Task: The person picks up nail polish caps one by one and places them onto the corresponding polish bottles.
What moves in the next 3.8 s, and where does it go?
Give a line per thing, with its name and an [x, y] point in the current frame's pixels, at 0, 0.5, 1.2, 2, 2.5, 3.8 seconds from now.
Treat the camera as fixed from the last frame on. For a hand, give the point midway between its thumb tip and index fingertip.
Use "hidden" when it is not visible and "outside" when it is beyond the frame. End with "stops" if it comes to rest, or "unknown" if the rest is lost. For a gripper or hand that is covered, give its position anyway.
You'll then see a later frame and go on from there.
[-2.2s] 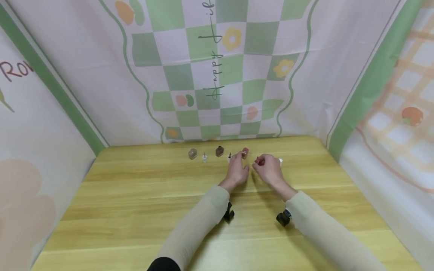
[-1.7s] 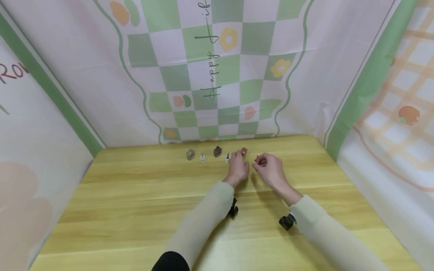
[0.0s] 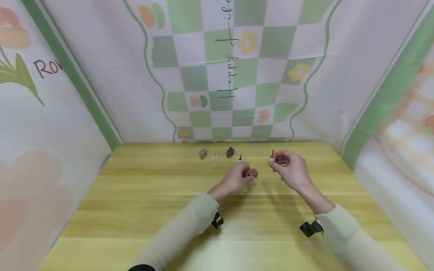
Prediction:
coral red nail polish bottle: [253, 173] [230, 171] [217, 171] [213, 172] stops
white cap with red brush: [272, 158] [254, 161] [238, 163] [232, 163] [232, 163] [227, 169]
left hand: [262, 177] [242, 174] [228, 173] stops
right hand: [279, 160] [260, 163] [244, 163] [241, 163] [241, 164] [236, 169]

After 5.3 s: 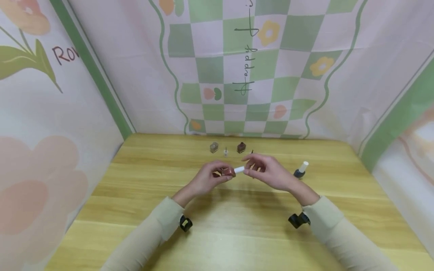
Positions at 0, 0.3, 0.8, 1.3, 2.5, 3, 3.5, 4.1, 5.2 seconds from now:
right hand: [252, 167] [253, 171] [257, 170] [253, 172] stops

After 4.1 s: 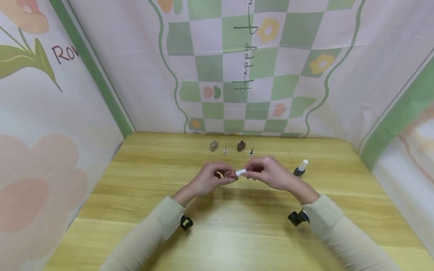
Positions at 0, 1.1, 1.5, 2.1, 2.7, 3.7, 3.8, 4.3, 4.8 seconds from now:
coral red nail polish bottle: [231, 175] [233, 176] [235, 176] [238, 176] [244, 177] [256, 168] [257, 167] [262, 164] [271, 160]
white cap with red brush: [241, 172] [241, 172] [242, 172] [241, 171] [247, 173] [258, 164] [260, 163] [264, 158] [273, 155]
left hand: [244, 178] [245, 179] [246, 181] [248, 180] [253, 180] [266, 171] [267, 170] [272, 165] [281, 163]
right hand: [252, 174] [253, 173] [252, 172] [251, 172] [257, 174] [268, 165] [269, 163] [274, 159] [283, 155]

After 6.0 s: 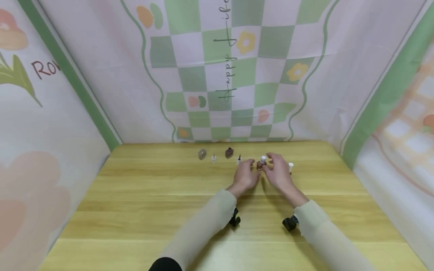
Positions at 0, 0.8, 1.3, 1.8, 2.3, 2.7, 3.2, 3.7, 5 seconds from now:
left hand: [266, 166] [241, 169] [236, 167] [236, 159] [236, 156] stops
right hand: [274, 160] [261, 161] [253, 161] [249, 160] stops

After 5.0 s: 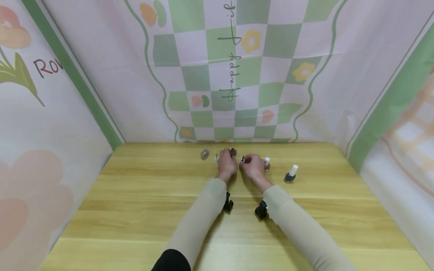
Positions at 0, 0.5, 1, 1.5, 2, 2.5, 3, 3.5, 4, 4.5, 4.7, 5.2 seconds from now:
dark maroon nail polish bottle: [233, 153] [234, 154] [234, 158] [232, 166] [227, 169] [222, 169] [217, 171] [214, 172] [216, 172] [217, 173] stops
left hand: [241, 154] [242, 156] [243, 160] [242, 168] [238, 171] [233, 172] [229, 172] [226, 173] [228, 174] [230, 176] stops

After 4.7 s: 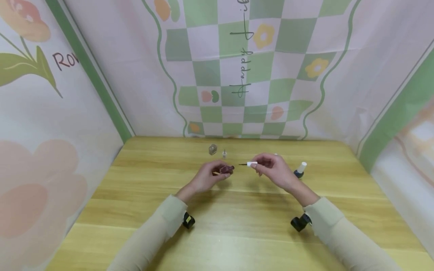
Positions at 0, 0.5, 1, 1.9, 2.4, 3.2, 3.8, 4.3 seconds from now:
white cap with dark brush: [252, 164] [251, 165] [249, 166] [247, 168] [246, 169] stops
right hand: [260, 164] [260, 165] [258, 166] [256, 168] [255, 169] stops

